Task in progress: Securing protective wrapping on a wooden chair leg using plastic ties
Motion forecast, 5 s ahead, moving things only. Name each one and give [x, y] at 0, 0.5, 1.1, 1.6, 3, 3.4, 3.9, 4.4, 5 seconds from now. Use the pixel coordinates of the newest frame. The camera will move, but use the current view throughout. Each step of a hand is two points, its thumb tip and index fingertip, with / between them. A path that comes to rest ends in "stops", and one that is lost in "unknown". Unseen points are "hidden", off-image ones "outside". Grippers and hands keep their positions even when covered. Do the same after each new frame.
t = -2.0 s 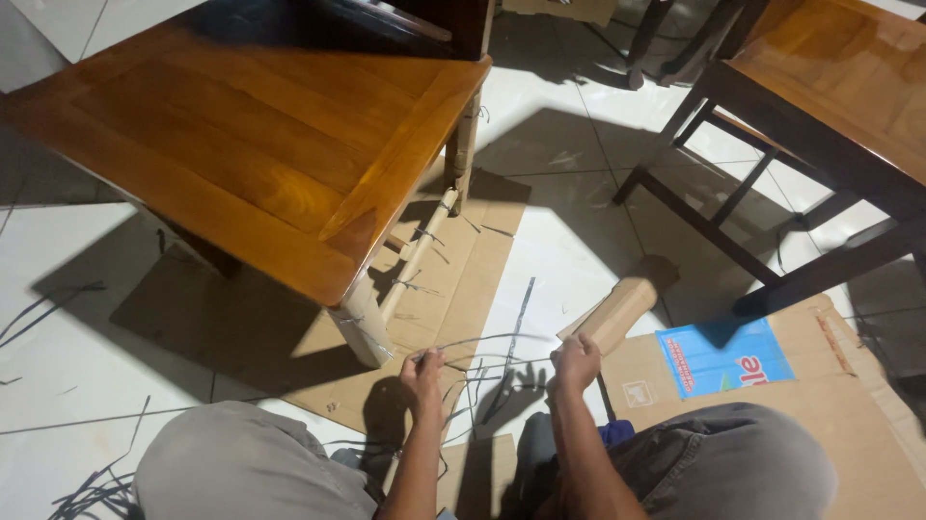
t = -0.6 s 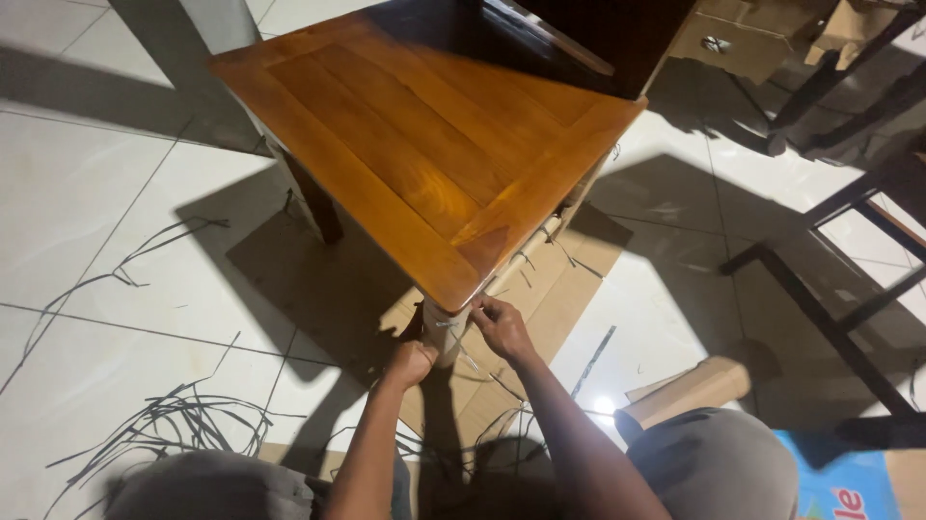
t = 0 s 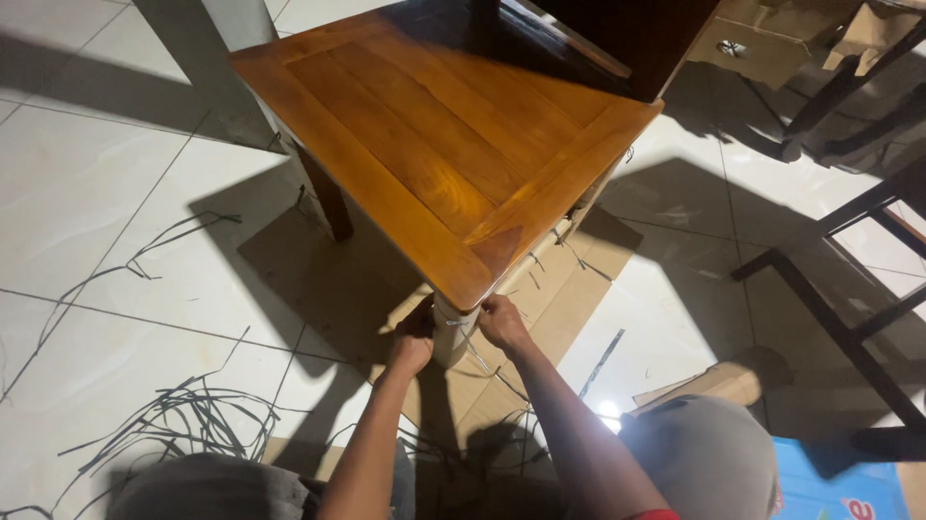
dark plastic tie: [451, 321] [432, 320] [456, 348] [453, 361] [454, 370] [453, 371] [454, 370] [449, 368] [451, 363]
left hand: [431, 328]/[432, 318] [395, 341]/[397, 334] [447, 357]/[446, 354] [452, 362]/[456, 363] [447, 374]/[450, 370] [449, 370]/[453, 372] [449, 375]/[451, 372] [443, 363]/[443, 372] [443, 355]/[449, 362]
right hand: [468, 309]/[467, 314] [475, 319]/[474, 323] [479, 362]/[470, 365] [462, 396]/[455, 377] [472, 398]/[466, 393] [472, 396]/[466, 390] [462, 385]/[458, 375] [455, 378]/[457, 377] [460, 369]/[459, 378]

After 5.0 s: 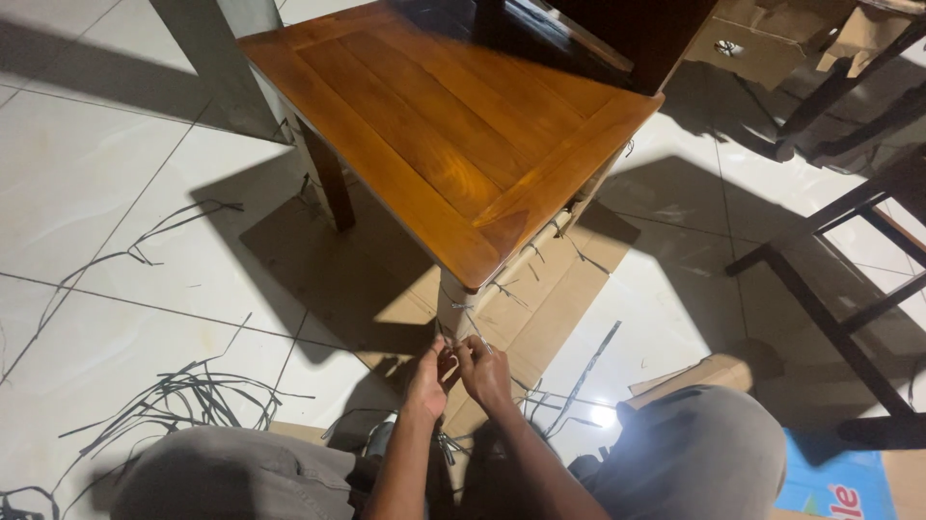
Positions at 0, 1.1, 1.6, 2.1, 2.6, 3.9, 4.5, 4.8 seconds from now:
left hand: [442, 336]/[448, 343] [421, 348]/[430, 349] [433, 353]/[444, 350] [436, 340]/[436, 335] [438, 352]/[449, 344] [457, 365]/[464, 362] [459, 375]/[461, 367] [458, 377]/[460, 371]
right hand: [458, 347]/[458, 356] [457, 339]/[465, 340] [479, 321]/[476, 335] [489, 312]/[489, 318] [472, 340]/[472, 342] [466, 357]/[466, 363] [458, 349]/[465, 351] [458, 351]/[468, 354]

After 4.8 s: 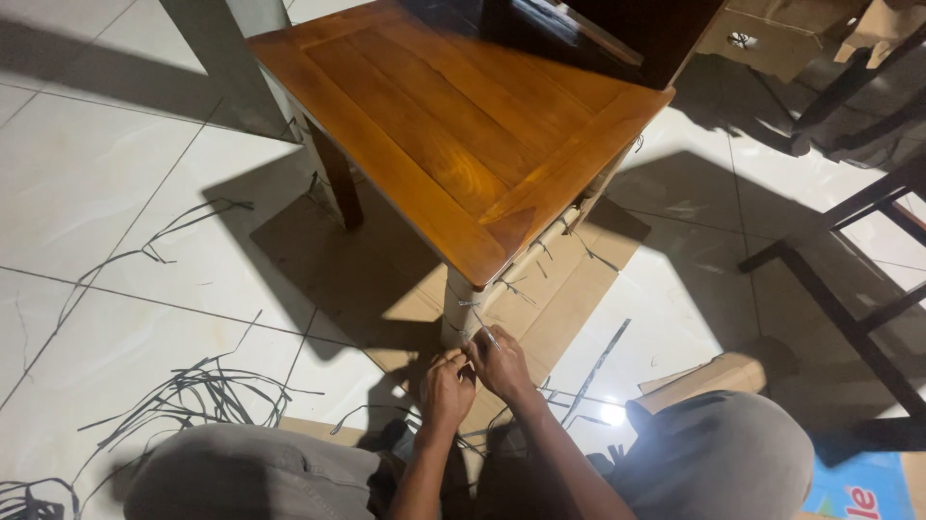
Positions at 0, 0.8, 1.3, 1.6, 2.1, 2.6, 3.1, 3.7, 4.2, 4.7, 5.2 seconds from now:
left hand: [466, 371]/[468, 365] [445, 351]/[455, 351] [464, 338]/[458, 339] [456, 344]/[456, 343] [451, 343]/[454, 339] [459, 340]/[459, 341] [455, 341]/[458, 344] [454, 343]/[455, 344] [459, 345]/[460, 339] [446, 339]/[447, 339] [447, 334]/[448, 332]
right hand: [466, 345]/[476, 348] [467, 354]/[467, 347] [467, 348]/[465, 345] [465, 351]/[461, 345] [465, 349]/[462, 344] [466, 345]/[467, 338] [466, 350]/[463, 353] [471, 351]/[463, 346] [464, 351]/[464, 350] [480, 346]/[483, 349] [490, 360]/[495, 367]

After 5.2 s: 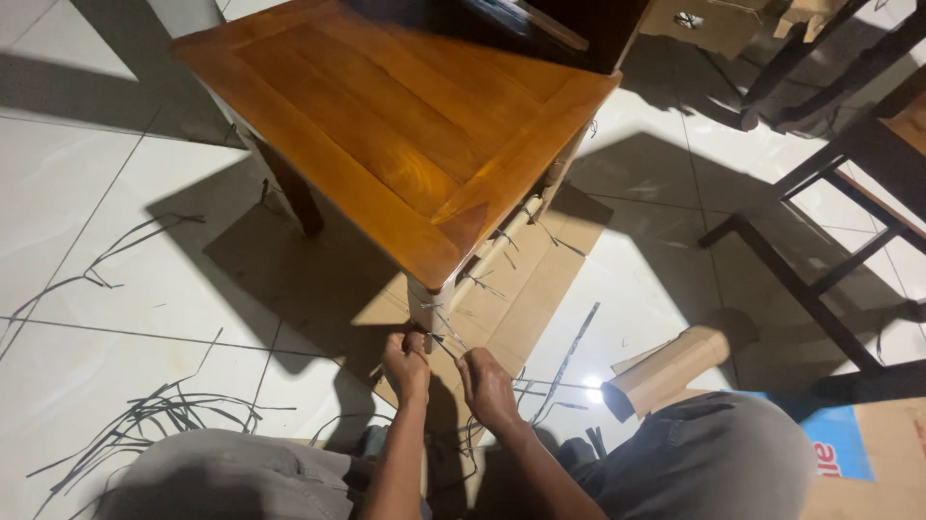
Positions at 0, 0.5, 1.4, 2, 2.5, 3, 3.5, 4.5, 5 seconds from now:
dark plastic tie: hidden [509, 389] [533, 396] [528, 366] [513, 366] [510, 372] [484, 357] [442, 344] [439, 343]
left hand: [416, 337]/[417, 335] [479, 383]/[478, 381] [506, 405]/[500, 401] [525, 368]/[524, 361] [512, 359]/[510, 354] [505, 382]/[506, 382] [449, 364]/[450, 363] [427, 352]/[416, 355] [402, 339]/[408, 346]
right hand: [460, 360]/[466, 367] [543, 399]/[546, 396] [562, 401]/[557, 405] [561, 384]/[553, 388] [518, 398]/[517, 410] [521, 378]/[515, 380] [500, 360]/[493, 364] [461, 319]/[465, 324] [467, 329]/[464, 337]

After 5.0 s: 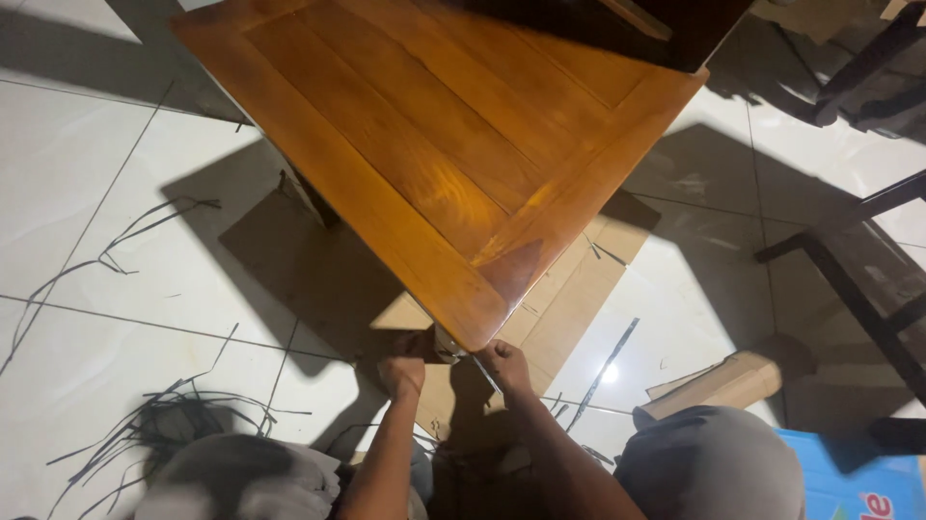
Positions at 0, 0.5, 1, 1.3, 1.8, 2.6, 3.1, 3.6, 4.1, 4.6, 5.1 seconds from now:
left hand: [410, 347]/[416, 354] [430, 356]/[424, 358] [439, 365]/[438, 366] [444, 369]/[442, 368] [445, 373]/[443, 370] [439, 372]/[440, 367] [443, 371]/[437, 366] [438, 371]/[439, 373] [429, 356]/[436, 363] [433, 350]/[444, 351] [440, 371]/[441, 367]
right hand: [482, 349]/[478, 356] [464, 366]/[467, 368] [443, 381]/[440, 382] [442, 394]/[438, 392] [446, 392]/[444, 387] [464, 409]/[458, 394] [448, 391]/[449, 373] [451, 390]/[441, 372] [454, 374]/[448, 366] [450, 373]/[450, 371] [451, 381]/[447, 367]

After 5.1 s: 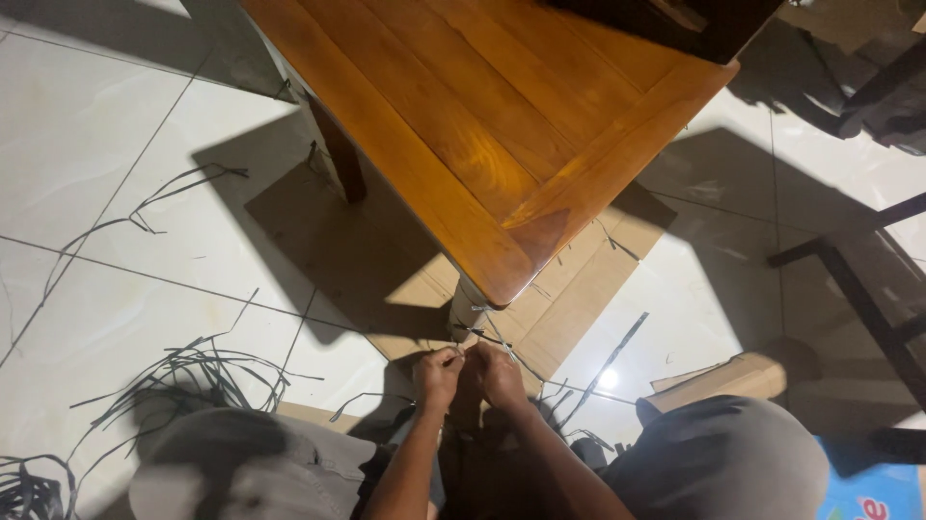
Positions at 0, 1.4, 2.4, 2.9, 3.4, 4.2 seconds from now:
left hand: [463, 358]/[465, 354] [460, 366]/[468, 363] [474, 360]/[475, 356] [464, 369]/[464, 359] [459, 382]/[465, 364] [454, 366]/[457, 359]
right hand: [475, 367]/[471, 354] [487, 363]/[479, 360] [477, 371]/[471, 374] [472, 352]/[481, 352] [468, 354]/[473, 356] [464, 367]/[468, 348]

